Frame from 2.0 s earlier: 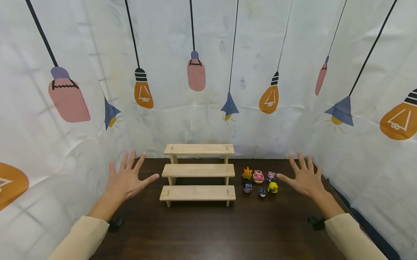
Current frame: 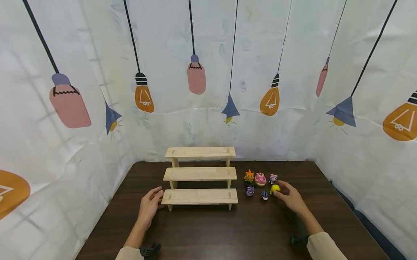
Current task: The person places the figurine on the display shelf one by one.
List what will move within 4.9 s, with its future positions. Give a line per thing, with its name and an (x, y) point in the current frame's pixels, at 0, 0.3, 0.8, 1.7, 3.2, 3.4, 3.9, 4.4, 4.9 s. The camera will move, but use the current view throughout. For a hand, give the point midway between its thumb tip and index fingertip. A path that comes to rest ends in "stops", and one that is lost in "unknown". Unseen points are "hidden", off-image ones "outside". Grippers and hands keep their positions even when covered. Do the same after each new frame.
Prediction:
yellow figurine: (275, 190) (276, 190) (275, 190) (275, 189) (271, 184) (268, 183) (259, 180) (250, 179) (240, 176)
right hand: (271, 189) (269, 189) (269, 190) (270, 190) (267, 183) (264, 182) (254, 181) (244, 179) (234, 177)

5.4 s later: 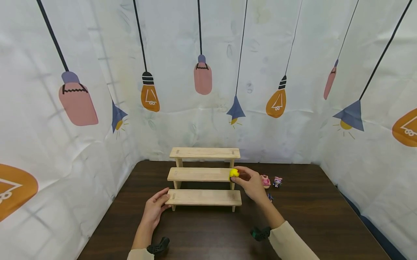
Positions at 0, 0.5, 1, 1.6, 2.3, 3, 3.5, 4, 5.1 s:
yellow figurine: (234, 174) (223, 173) (215, 172) (207, 171) (198, 169) (190, 169) (186, 169) stops
right hand: (227, 174) (215, 173) (207, 173) (199, 171) (190, 169) (181, 169) (177, 168) (176, 168) (230, 179)

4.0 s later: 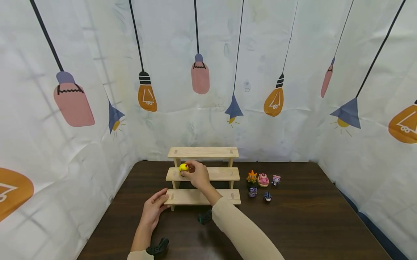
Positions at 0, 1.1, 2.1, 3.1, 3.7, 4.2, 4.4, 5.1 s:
right hand: (175, 169) (229, 179) (268, 191) (263, 195) (261, 195) (262, 194) (263, 194) (262, 189)

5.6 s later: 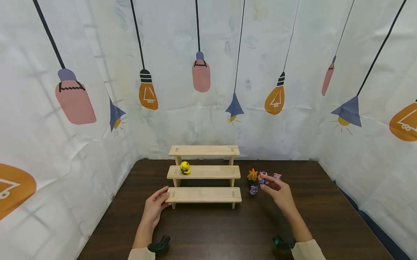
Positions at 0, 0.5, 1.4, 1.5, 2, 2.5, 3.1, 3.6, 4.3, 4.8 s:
small blue and white figurine: (263, 182) (250, 177) (230, 170) (227, 170) (214, 170) (207, 169) (204, 169) stops
right hand: (257, 182) (244, 177) (223, 171) (220, 170) (206, 170) (199, 169) (195, 169) (195, 169) (199, 169) (225, 175)

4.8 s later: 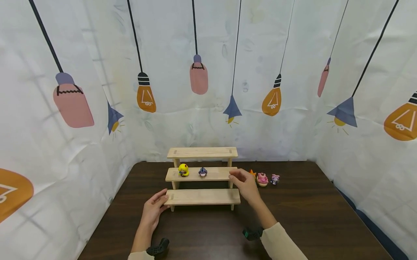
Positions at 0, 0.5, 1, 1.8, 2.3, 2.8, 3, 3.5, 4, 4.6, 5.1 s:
purple figurine with black ears: (252, 191) (252, 191) (252, 191) (253, 189) (253, 190) (253, 190) (253, 190) (254, 190) (254, 190) (252, 185) (251, 179)
right hand: (223, 176) (253, 180) (249, 188) (247, 191) (247, 191) (247, 191) (247, 191) (248, 191) (249, 190) (247, 184) (245, 179)

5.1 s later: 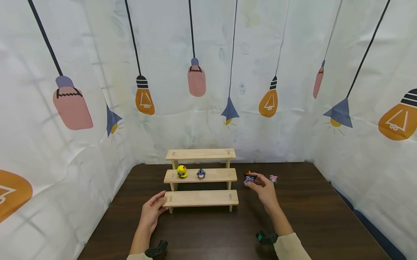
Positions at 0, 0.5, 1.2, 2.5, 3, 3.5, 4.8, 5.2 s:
purple figurine with black ears: (249, 180) (244, 175) (230, 170) (224, 169) stops
right hand: (243, 180) (237, 175) (223, 170) (216, 169) (217, 169) (226, 172) (266, 192) (272, 187)

